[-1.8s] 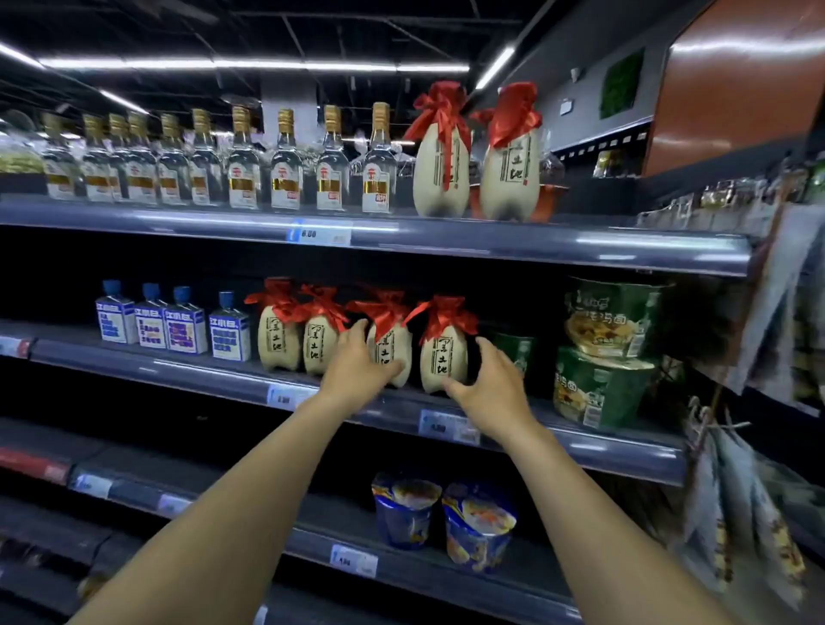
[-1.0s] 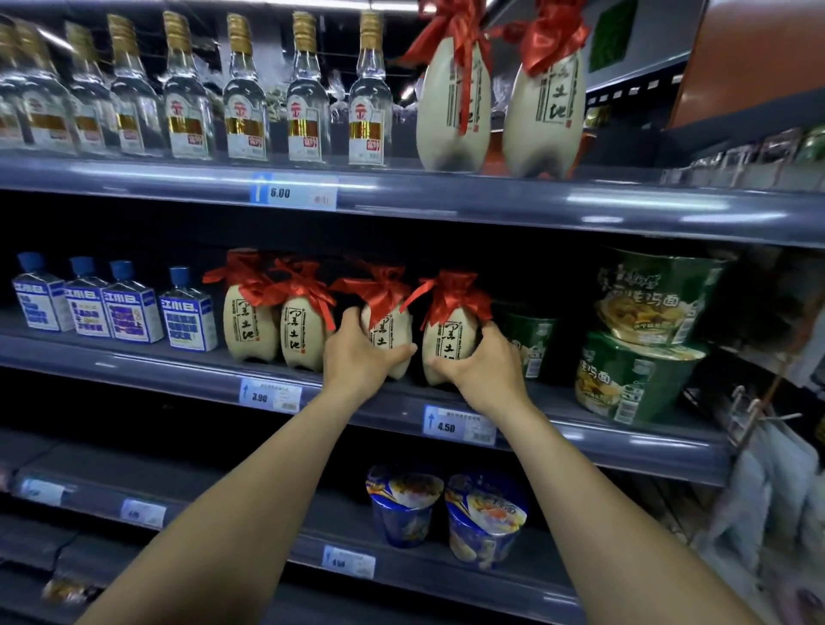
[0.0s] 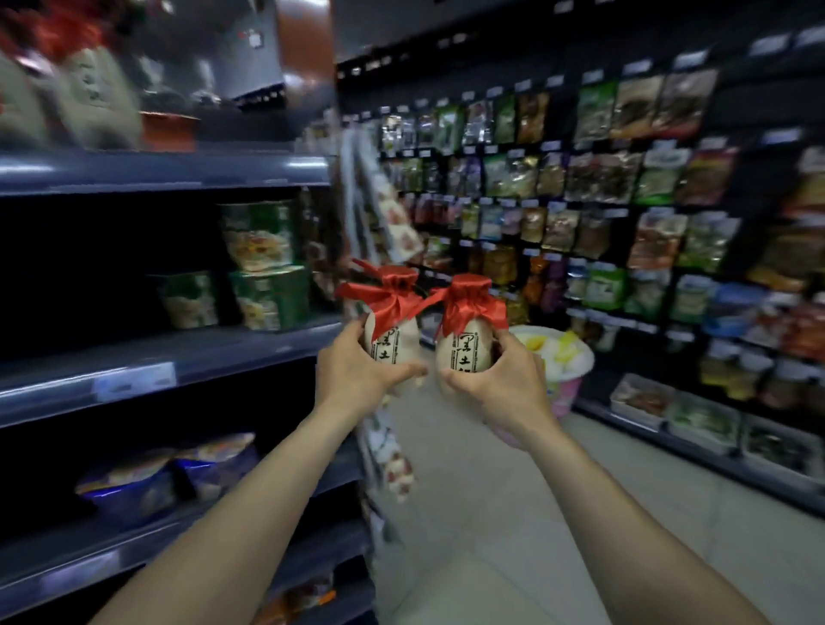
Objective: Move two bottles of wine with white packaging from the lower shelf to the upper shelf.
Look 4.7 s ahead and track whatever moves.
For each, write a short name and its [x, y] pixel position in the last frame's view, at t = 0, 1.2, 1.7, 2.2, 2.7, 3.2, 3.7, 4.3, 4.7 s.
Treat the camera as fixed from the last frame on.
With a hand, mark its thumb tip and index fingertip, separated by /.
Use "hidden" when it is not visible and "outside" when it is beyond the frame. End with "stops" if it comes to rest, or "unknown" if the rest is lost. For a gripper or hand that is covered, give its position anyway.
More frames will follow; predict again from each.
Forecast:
white wine bottle with red ribbon: [393, 327] outside outside outside outside outside outside outside outside
white wine bottle with red ribbon: [467, 335] outside outside outside outside outside outside outside outside
left hand: [424, 365]/[390, 330] outside outside outside outside outside outside outside outside
right hand: [439, 375]/[470, 340] outside outside outside outside outside outside outside outside

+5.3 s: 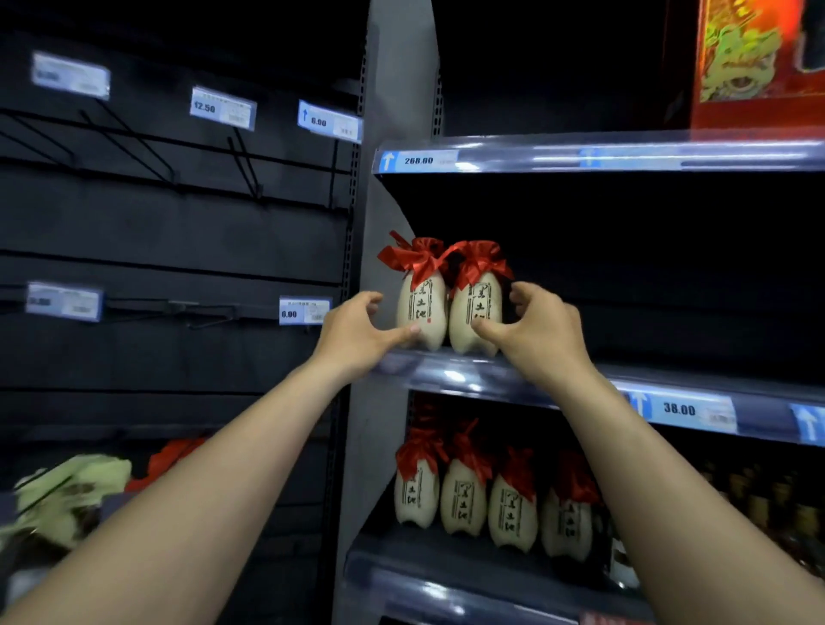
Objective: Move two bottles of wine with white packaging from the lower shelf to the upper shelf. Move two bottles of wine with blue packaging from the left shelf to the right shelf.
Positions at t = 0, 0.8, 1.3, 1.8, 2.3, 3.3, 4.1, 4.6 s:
right hand: [475, 322]/[499, 301] outside unknown

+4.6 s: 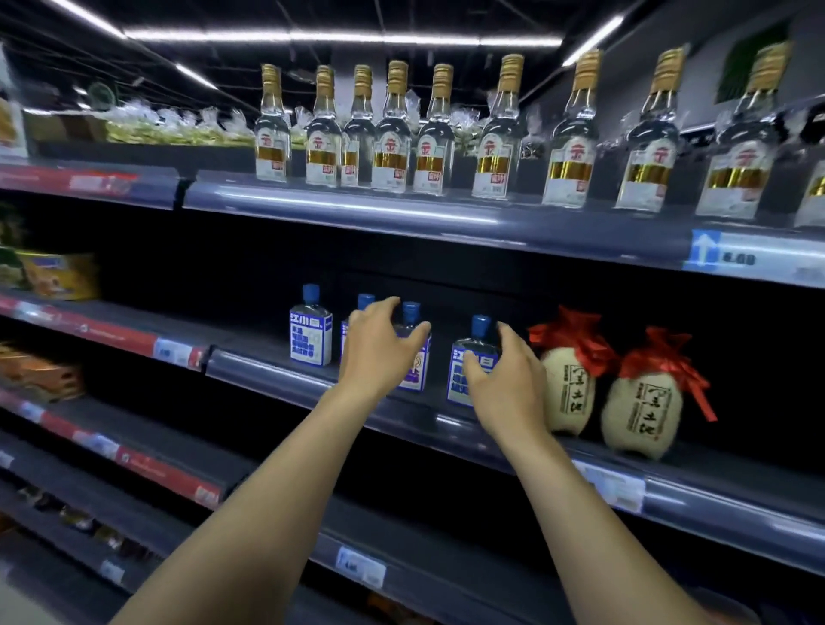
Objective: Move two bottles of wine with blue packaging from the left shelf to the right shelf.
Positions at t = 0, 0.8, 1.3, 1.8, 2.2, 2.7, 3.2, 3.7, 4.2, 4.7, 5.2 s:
small blue-capped bottle, purple-text label: [411, 350] [416, 355] [523, 415] hidden hidden hidden hidden hidden hidden hidden hidden
small blue-capped bottle, blue-text label: [473, 365] [462, 365] [592, 451] hidden hidden hidden hidden hidden hidden hidden hidden
left hand: [425, 321]/[393, 299] [432, 328]/[414, 349] [552, 381]/[549, 375] unknown
right hand: [469, 353]/[498, 326] [453, 328]/[466, 343] [584, 395]/[589, 411] unknown

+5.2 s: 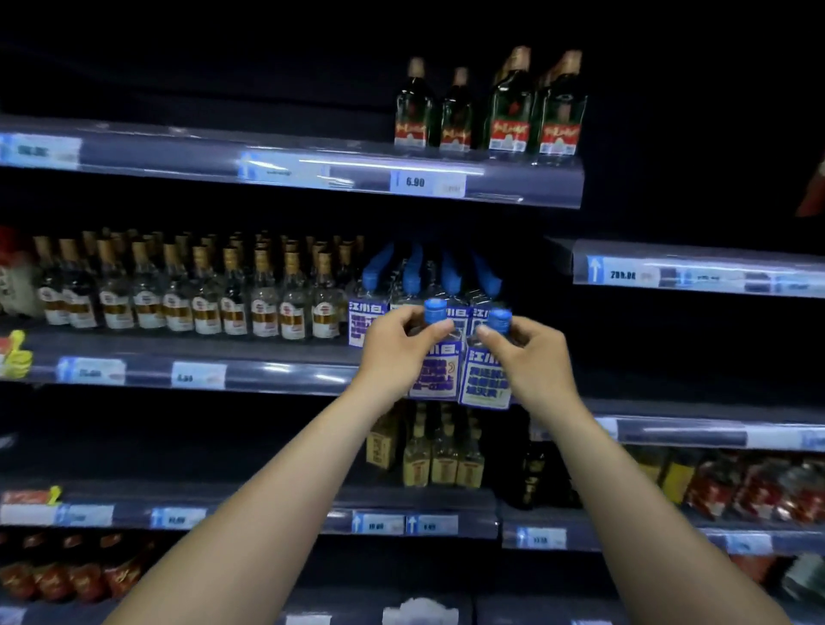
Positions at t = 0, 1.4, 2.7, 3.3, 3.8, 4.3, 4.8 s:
small blue-capped bottle, purple-text label: [434, 354] [451, 327] hidden hidden hidden hidden hidden
small blue-capped bottle, blue-text label: [490, 365] [492, 329] hidden hidden hidden hidden hidden
left hand: [451, 320]/[447, 325] [463, 343]/[420, 311] unknown
right hand: [479, 328]/[479, 331] [483, 348]/[508, 317] unknown

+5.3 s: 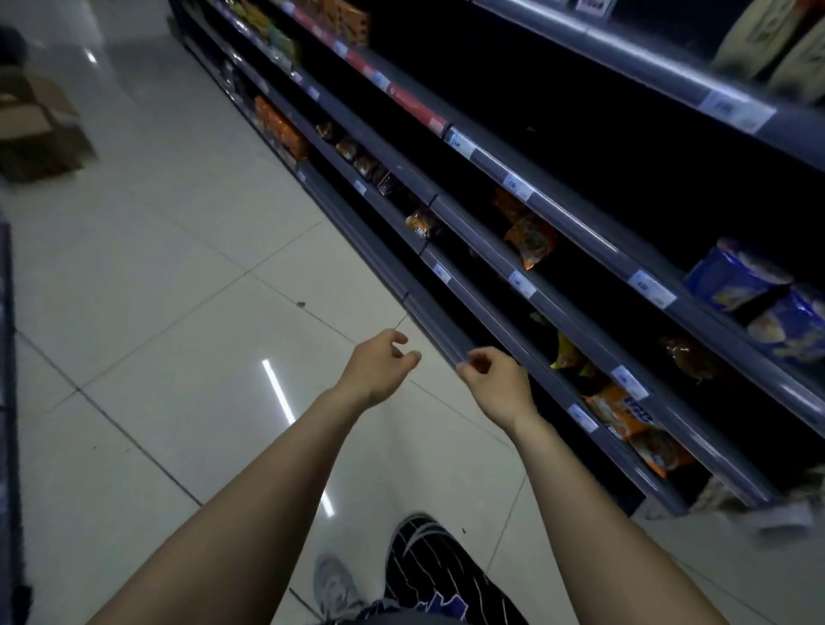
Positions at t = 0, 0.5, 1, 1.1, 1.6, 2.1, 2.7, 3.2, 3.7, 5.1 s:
small blue-capped bottle, blue-green label: hidden outside outside outside outside outside [765, 26] outside hidden hidden
small blue-capped bottle, red-accented label: hidden outside outside outside outside outside [817, 48] outside hidden hidden
left hand: [419, 349]/[405, 339] [453, 142]/[445, 143] outside outside outside outside outside outside unknown
right hand: [460, 365]/[467, 357] [491, 161]/[496, 161] [567, 9]/[576, 11] outside outside outside outside outside unknown

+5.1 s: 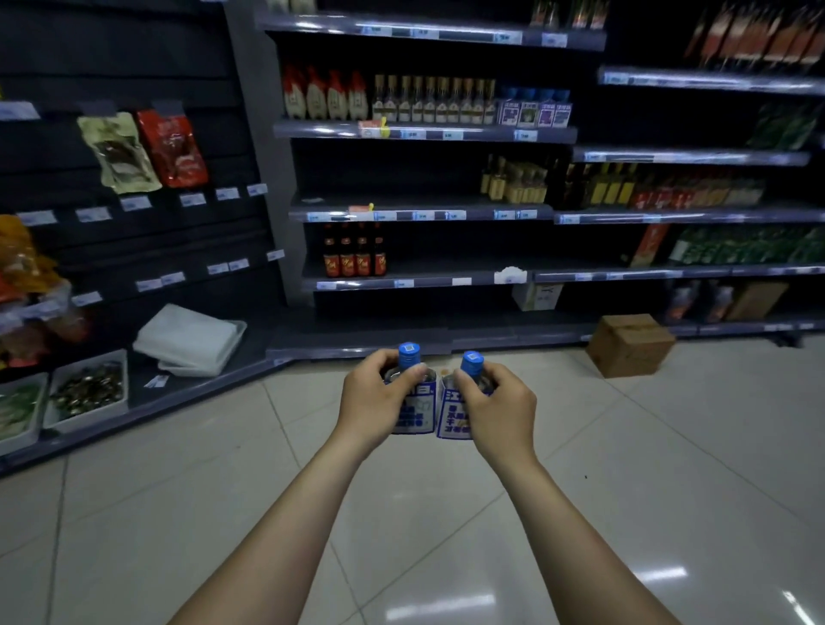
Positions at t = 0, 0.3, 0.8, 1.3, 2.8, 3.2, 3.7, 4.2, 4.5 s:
small blue-capped bottle, blue-green label: [412, 394] [457, 298] [509, 225] [521, 189] [516, 111] stops
small blue-capped bottle, red-accented label: [464, 401] [496, 312] [538, 228] [540, 193] [532, 111] stops
left hand: [422, 366]/[416, 362] [465, 277]/[461, 276] [512, 210]/[509, 210] [525, 179]/[521, 178] [522, 98]/[514, 98] [524, 113]/[509, 97] [519, 118]/[505, 111] [520, 116]/[505, 114] [517, 115]/[503, 103]
right hand: [457, 372]/[463, 378] [489, 291]/[494, 294] [532, 214]/[535, 218] [535, 182]/[536, 184] [531, 97]/[533, 102] [529, 102]/[539, 97] [529, 122]/[539, 115] stops

